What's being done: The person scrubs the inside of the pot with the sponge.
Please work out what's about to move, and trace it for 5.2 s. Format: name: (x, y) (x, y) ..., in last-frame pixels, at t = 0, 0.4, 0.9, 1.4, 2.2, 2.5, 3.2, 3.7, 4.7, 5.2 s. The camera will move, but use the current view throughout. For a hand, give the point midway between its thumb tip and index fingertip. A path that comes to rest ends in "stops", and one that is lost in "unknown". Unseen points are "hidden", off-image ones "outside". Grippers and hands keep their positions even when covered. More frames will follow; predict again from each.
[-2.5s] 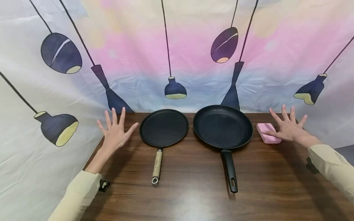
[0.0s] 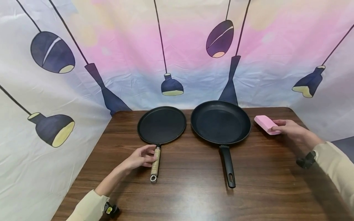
pink sponge: (267, 125) (263, 119) (242, 115) (211, 112) (171, 128) (167, 132) (158, 135) (148, 131) (151, 118) (166, 113)
right hand: (269, 125) (262, 120) (243, 114) (211, 111) (169, 127) (165, 132) (157, 137) (145, 135) (149, 120) (164, 118)

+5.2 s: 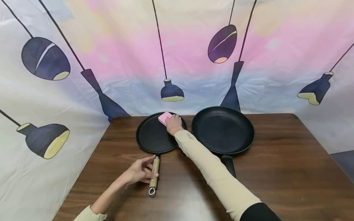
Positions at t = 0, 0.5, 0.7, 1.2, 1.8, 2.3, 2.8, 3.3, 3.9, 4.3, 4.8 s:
pink sponge: (166, 119) (171, 128) (171, 131) (164, 138) (156, 143) (160, 134) (169, 128) (158, 143) (171, 120) (170, 131) (151, 140)
right hand: (164, 124) (170, 132) (168, 134) (163, 141) (155, 146) (160, 137) (168, 133) (158, 144) (168, 126) (168, 138) (149, 143)

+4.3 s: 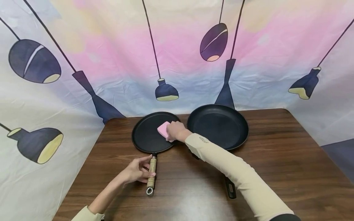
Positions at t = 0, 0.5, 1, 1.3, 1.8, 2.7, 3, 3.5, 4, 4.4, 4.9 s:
pink sponge: (165, 130) (147, 141) (162, 119) (153, 134) (145, 135) (145, 141) (141, 130) (157, 118) (166, 127) (149, 142) (148, 122)
right hand: (163, 138) (145, 143) (158, 124) (152, 137) (144, 137) (144, 144) (140, 134) (156, 120) (165, 132) (150, 145) (145, 125)

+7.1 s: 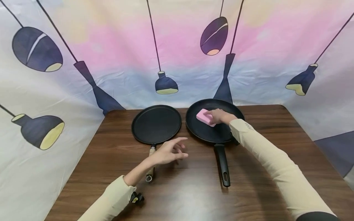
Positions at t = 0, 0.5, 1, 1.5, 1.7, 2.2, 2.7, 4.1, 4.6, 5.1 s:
pink sponge: (206, 117) (204, 113) (223, 106) (242, 124) (240, 131) (217, 134) (198, 118) (218, 137) (234, 115) (208, 110)
left hand: (183, 147) (215, 158) (225, 160) (223, 159) stops
right hand: (203, 117) (202, 114) (222, 108) (236, 124) (233, 133) (213, 133) (193, 117) (213, 136) (228, 116) (201, 111)

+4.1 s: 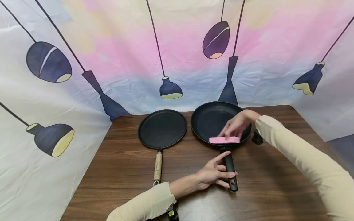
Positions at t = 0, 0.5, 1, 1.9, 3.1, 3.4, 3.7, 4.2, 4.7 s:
pink sponge: (224, 140) (239, 117) (213, 112) (213, 115) (214, 122) (215, 136) (213, 123) (218, 125) (219, 125)
right hand: (219, 138) (233, 118) (206, 114) (210, 117) (212, 124) (213, 137) (212, 124) (216, 126) (218, 127)

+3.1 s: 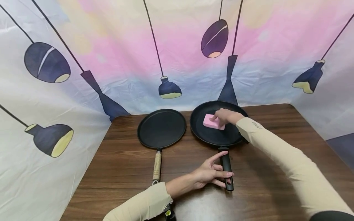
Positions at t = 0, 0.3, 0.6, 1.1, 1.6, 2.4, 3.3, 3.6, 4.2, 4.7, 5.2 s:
pink sponge: (213, 122) (215, 135) (213, 123) (217, 124) (218, 125) (223, 135) (229, 130) (231, 123) (229, 130) (230, 125) (231, 127)
right hand: (211, 124) (212, 137) (211, 124) (215, 126) (217, 126) (222, 135) (226, 132) (229, 124) (227, 133) (229, 127) (229, 129)

